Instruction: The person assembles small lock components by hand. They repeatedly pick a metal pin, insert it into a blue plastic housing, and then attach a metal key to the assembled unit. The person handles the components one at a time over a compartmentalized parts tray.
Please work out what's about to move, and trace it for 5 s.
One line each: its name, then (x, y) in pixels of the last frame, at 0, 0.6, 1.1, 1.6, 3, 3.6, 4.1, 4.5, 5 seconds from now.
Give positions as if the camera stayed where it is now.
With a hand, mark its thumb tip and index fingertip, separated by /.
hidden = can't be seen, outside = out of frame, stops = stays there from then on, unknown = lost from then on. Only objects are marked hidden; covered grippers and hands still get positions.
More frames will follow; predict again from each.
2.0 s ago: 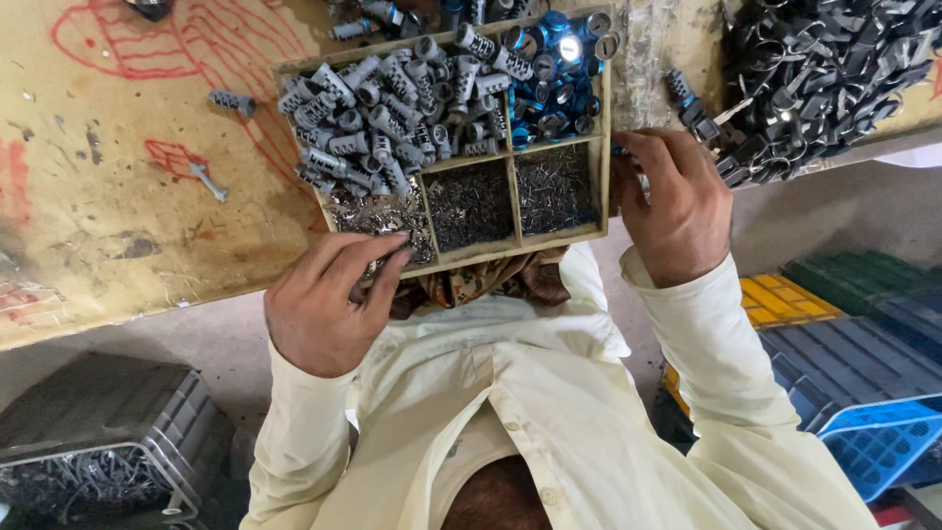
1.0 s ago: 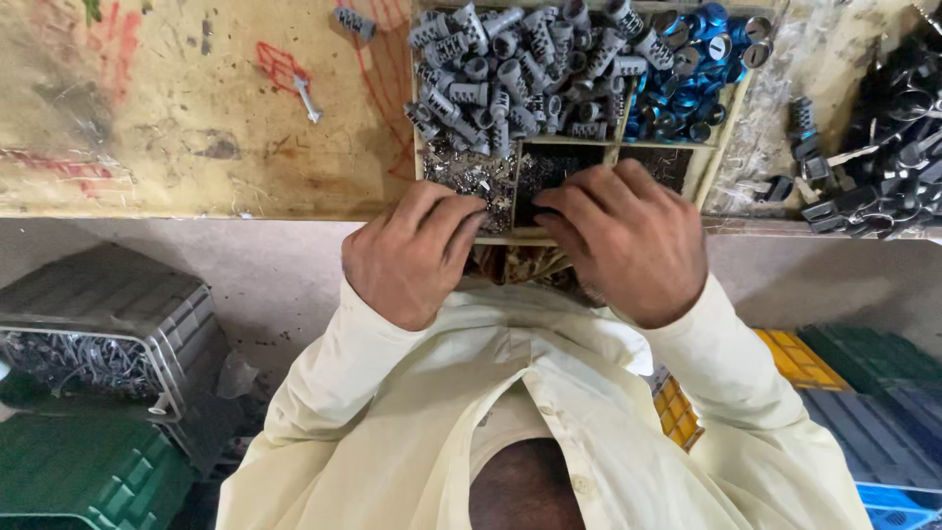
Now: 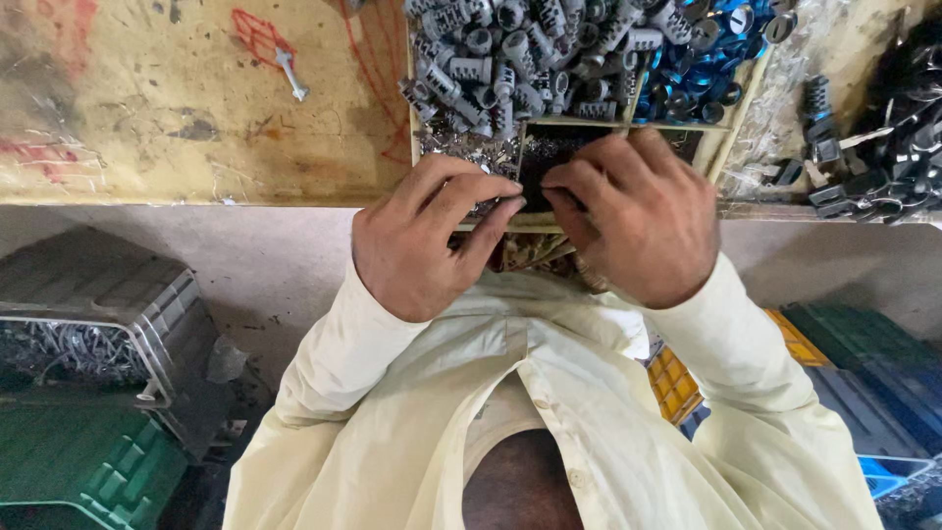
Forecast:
tiny metal lock plate: hidden hidden hidden hidden hidden (577, 237) (557, 229) (572, 238) (604, 233)
left hand: (508, 208)/(503, 191) (535, 209)/(535, 186) (471, 205)/(470, 191) (464, 198)/(456, 167) (502, 205)/(503, 174) (558, 244)/(573, 221) (546, 248)/(554, 229) (559, 257)/(566, 235) (583, 247)/(600, 236)
right hand: (554, 193)/(556, 176) (586, 210)/(590, 196) (560, 214)/(574, 201) (561, 221)/(571, 211) (578, 226)/(588, 213) (594, 238)/(597, 229) (656, 187)/(684, 174) (635, 211)/(645, 198) (613, 253)/(635, 248)

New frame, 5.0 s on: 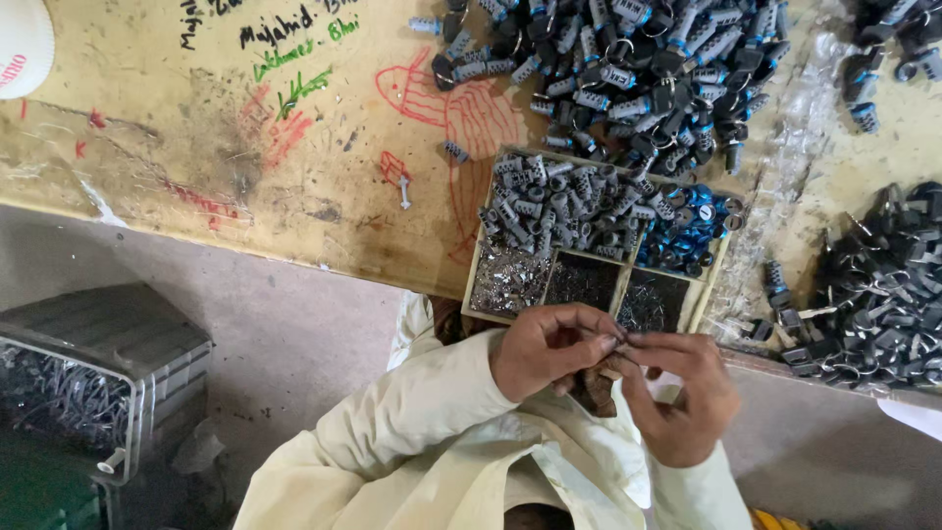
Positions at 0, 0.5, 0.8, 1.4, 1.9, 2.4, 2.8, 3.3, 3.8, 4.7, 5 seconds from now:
grey slotted lock cylinder: hidden hidden hidden hidden hidden hidden hidden (607, 360) (590, 343) (571, 334) (608, 345)
tiny metal lock plate: (618, 340) (610, 319) (614, 317) (608, 325) (624, 328) (574, 344) (571, 323) (602, 347) (581, 337) hidden hidden
left hand: (602, 348)/(615, 344) (592, 321)/(605, 330) (595, 321)/(610, 328) (596, 328)/(607, 325) (607, 327)/(620, 335) (556, 360)/(554, 347) (558, 327)/(565, 317) (590, 352)/(585, 340) (578, 348)/(561, 331) (563, 343)/(578, 323) (593, 367)/(608, 338)
right hand: (624, 355)/(641, 351) (619, 329)/(636, 331) (622, 328)/(638, 329) (671, 321)/(682, 320) (631, 337)/(649, 338) (583, 359)/(592, 350) (638, 231)/(652, 223) (612, 362)/(617, 347) (602, 350)/(601, 327) (632, 318)/(640, 315) (675, 294)/(687, 292)

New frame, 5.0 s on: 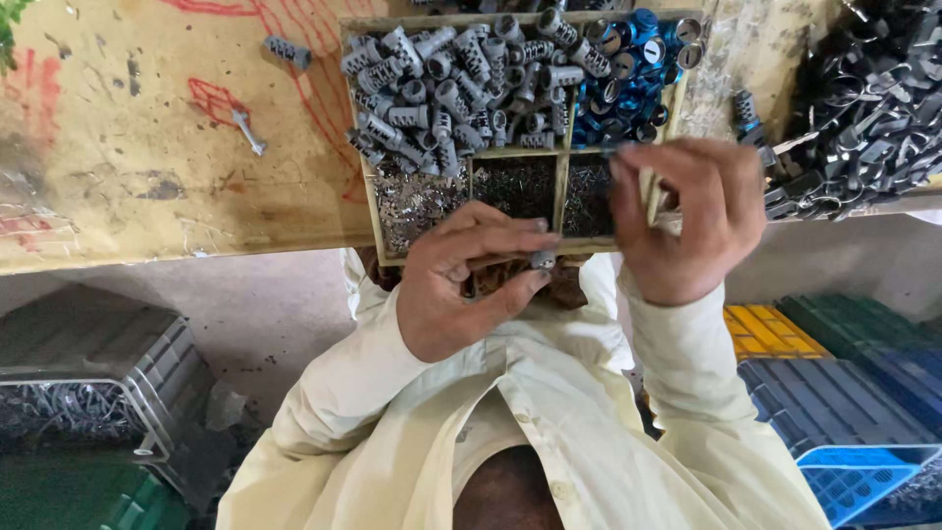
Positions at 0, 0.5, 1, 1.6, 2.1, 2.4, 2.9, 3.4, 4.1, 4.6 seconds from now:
black-headed keys on a ring with a lock cylinder: (752, 132) (752, 132) (752, 132) (784, 136) (588, 234) (512, 268) hidden hidden hidden hidden
grey slotted lock cylinder: (543, 256) (530, 252) (529, 299) (557, 268) (535, 264) hidden hidden hidden hidden hidden
blue lock cap: (612, 152) (546, 247) (546, 310) (574, 275) (550, 262) hidden hidden hidden hidden hidden
tiny metal lock plate: hidden hidden hidden hidden hidden hidden hidden hidden (476, 261) (533, 259)
left hand: (531, 288)/(542, 248) (523, 274)/(537, 244) (535, 340)/(546, 301) (561, 293)/(572, 259) (535, 277)/(548, 254) (499, 292)/(502, 272) (430, 262)/(415, 238) (433, 262)/(423, 244) (467, 266)/(468, 245) (513, 269)/(528, 246)
right hand: (618, 165)/(630, 163) (560, 264)/(575, 234) (552, 303)/(565, 284) (809, 161)/(829, 157) (593, 263)/(616, 252) (539, 300)/(542, 273) (516, 220)/(519, 205) (526, 245)/(523, 229) (524, 249)/(531, 233) (552, 259)/(548, 257)

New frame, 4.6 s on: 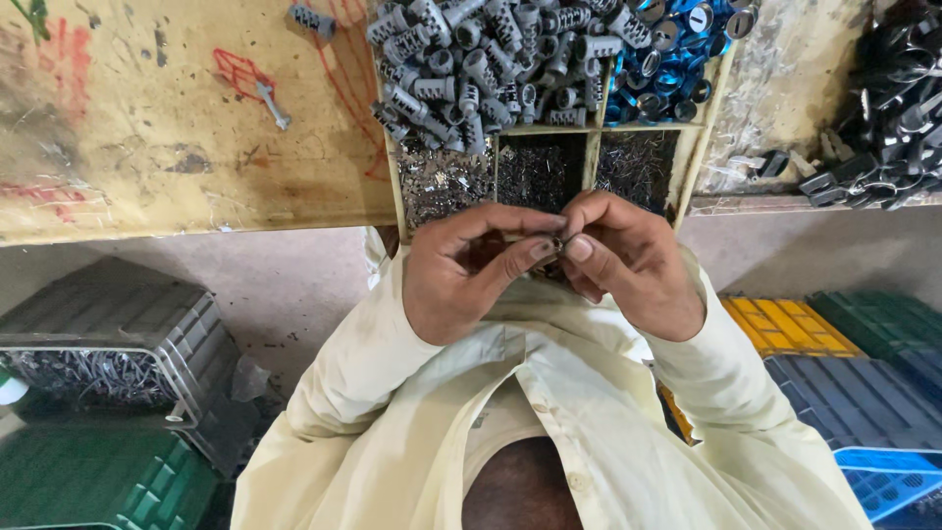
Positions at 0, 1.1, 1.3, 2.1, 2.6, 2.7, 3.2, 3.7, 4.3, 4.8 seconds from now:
grey slotted lock cylinder: hidden hidden hidden hidden hidden hidden hidden (572, 248) (544, 242) (575, 274)
tiny metal lock plate: (558, 241) (574, 246) (599, 244) (591, 218) (571, 223) (566, 225) (513, 254) (548, 252) hidden hidden
left hand: (537, 250)/(553, 227) (562, 255)/(565, 234) (582, 254)/(588, 234) (570, 221)/(600, 223) (553, 234)/(563, 220) (549, 237)/(556, 219) (499, 268)/(505, 250) (524, 264)/(522, 244) (535, 263)/(511, 235) (550, 297)/(568, 262)
right hand: (577, 243)/(573, 241) (629, 211)/(642, 200) (647, 214)/(656, 203) (604, 223)/(631, 218) (583, 231)/(602, 225) (576, 235)/(592, 228) (520, 277)/(526, 247) (575, 260)/(597, 222) (569, 242)/(564, 226) (543, 286)/(579, 281)

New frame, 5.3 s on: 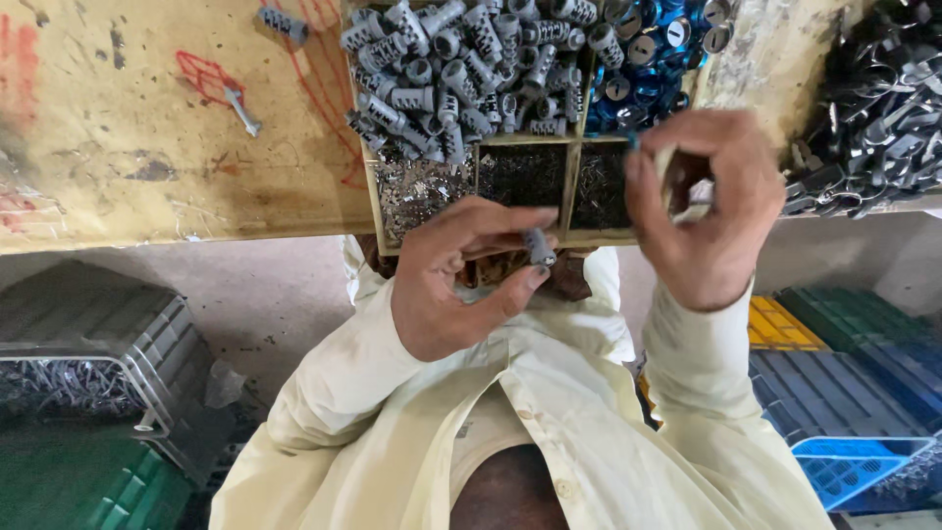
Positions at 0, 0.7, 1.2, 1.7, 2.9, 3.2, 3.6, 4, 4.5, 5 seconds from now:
black-headed key: (744, 168) (744, 168) (745, 166) (592, 265) hidden hidden hidden hidden hidden hidden
grey slotted lock cylinder: (539, 247) (534, 232) (543, 276) (543, 266) hidden hidden hidden hidden hidden hidden
blue lock cap: (634, 143) (551, 250) (558, 284) (562, 268) hidden hidden hidden hidden hidden hidden
tiny metal lock plate: hidden hidden hidden hidden hidden (438, 245) (463, 239) (503, 233) (532, 252) (529, 259)
left hand: (527, 280)/(541, 221) (533, 265)/(541, 226) (550, 309)/(561, 266) (547, 282)/(563, 249) (430, 250)/(430, 231) (425, 257)/(418, 239) (447, 253)/(435, 246) (482, 246)/(487, 224) (510, 256)/(519, 227) (511, 265)/(520, 245)
right hand: (624, 152)/(650, 150) (574, 261)/(581, 246) (732, 165)/(751, 155) (629, 269)/(637, 247) (524, 219)/(525, 204) (518, 219)/(518, 207) (542, 222)/(552, 205) (549, 226)/(548, 210) (553, 256)/(577, 211) (545, 259)/(565, 219)

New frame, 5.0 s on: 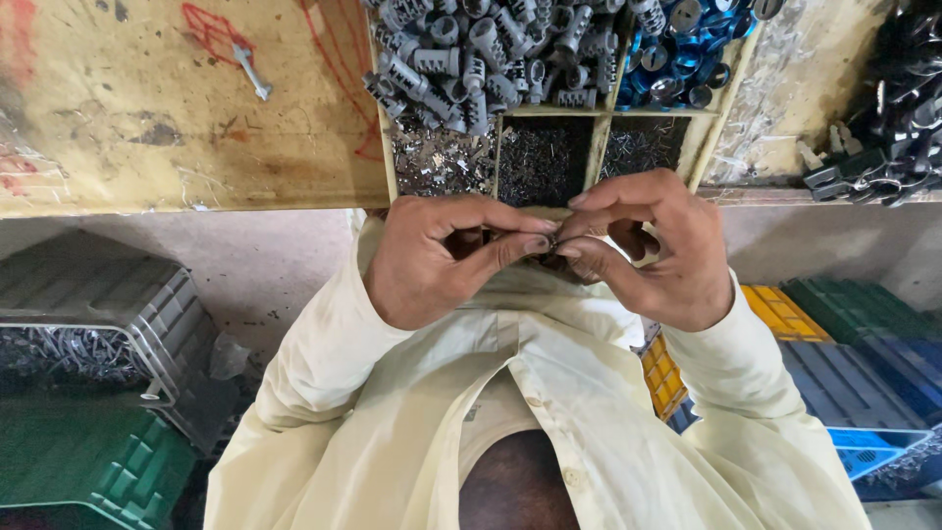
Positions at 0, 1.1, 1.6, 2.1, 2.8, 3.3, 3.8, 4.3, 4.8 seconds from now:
grey slotted lock cylinder: (649, 15) (649, 15) (649, 15) (649, 15) (606, 165) (582, 246) (552, 231) (552, 263) (582, 243)
tiny metal lock plate: (553, 240) (546, 285) (601, 248) (597, 240) (535, 236) (567, 248) hidden hidden hidden
left hand: (535, 245)/(545, 224) (531, 295)/(548, 281) (579, 261)/(595, 248) (573, 248)/(594, 237) (523, 246)/(521, 226) (551, 259)/(543, 245) (542, 250)/(515, 230) (542, 273)/(573, 235) (567, 274)/(591, 233)
right hand: (569, 241)/(594, 199) (626, 187)/(642, 182) (639, 232)/(652, 228) (601, 252)/(626, 248) (659, 68)/(656, 30) (583, 250)/(605, 225) (580, 236)/(575, 232) (560, 272)/(582, 273) (623, 212)/(641, 213)

